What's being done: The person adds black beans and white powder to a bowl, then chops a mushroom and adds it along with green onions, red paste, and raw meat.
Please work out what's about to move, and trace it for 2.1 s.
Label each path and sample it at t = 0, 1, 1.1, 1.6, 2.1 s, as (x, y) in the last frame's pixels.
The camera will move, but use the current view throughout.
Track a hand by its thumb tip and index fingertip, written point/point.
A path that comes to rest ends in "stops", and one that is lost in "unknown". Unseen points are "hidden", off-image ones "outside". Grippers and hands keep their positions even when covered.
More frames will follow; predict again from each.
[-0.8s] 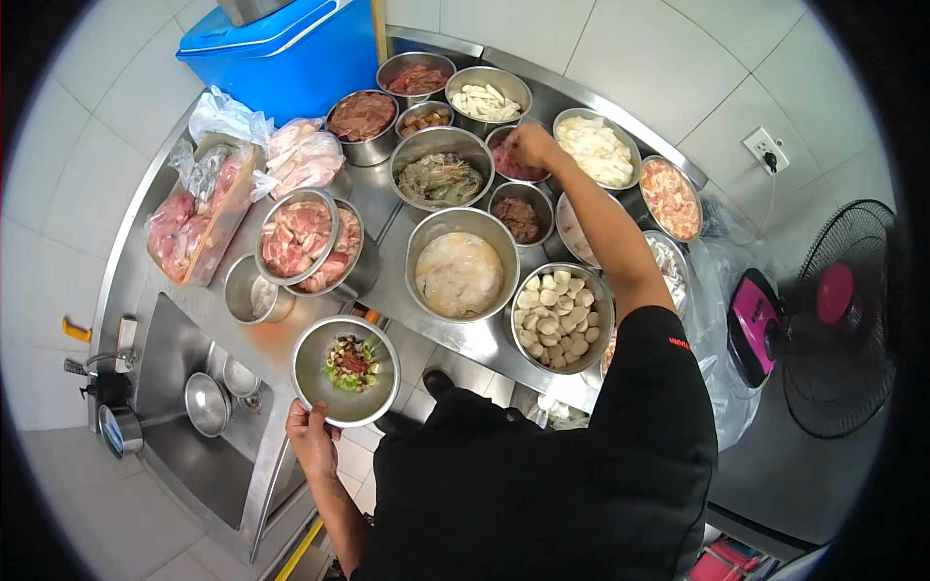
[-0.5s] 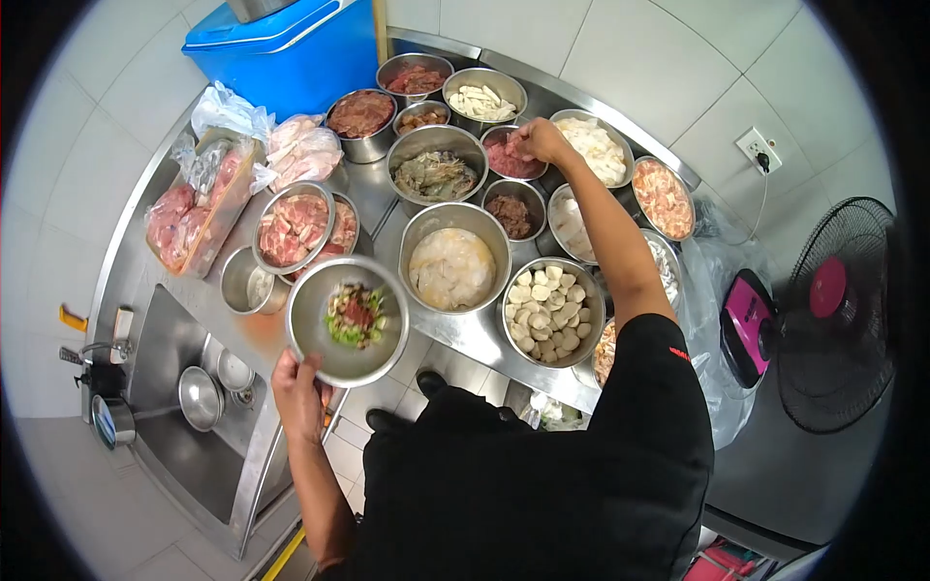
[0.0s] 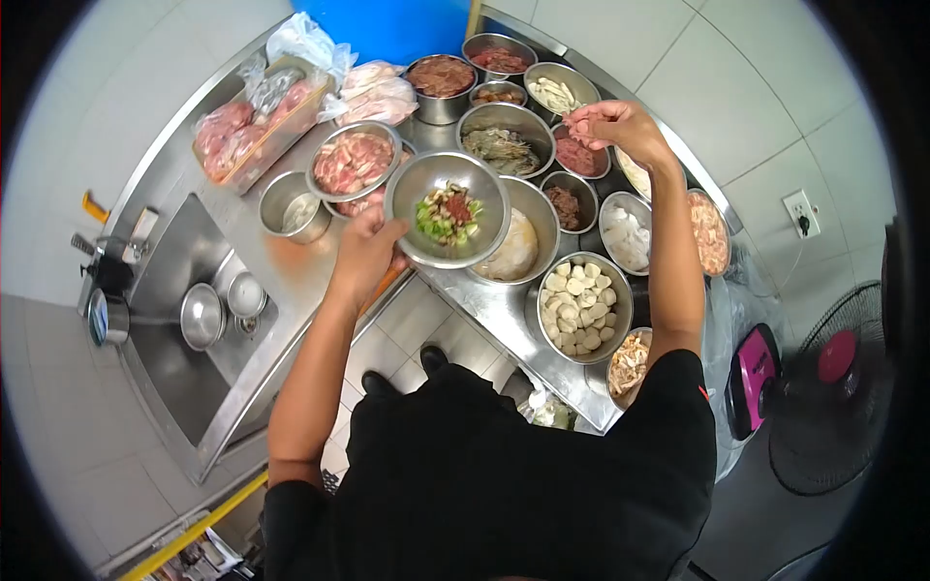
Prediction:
steel mixing bowl with chopped vegetables: (448, 209) (371, 246) (339, 261) (240, 417) (260, 499)
portion of raw red meat: (581, 131) (371, 259) (338, 276) (243, 426) (269, 505)
left hand: (402, 221)/(408, 219) (328, 268)/(336, 263) (302, 279)/(309, 280) (234, 444)/(237, 445) (278, 519)/(278, 519)
right hand: (584, 126)/(574, 122) (535, 111)/(534, 105) (584, 109)/(590, 105) (211, 218)/(214, 211) (157, 219)/(155, 227)

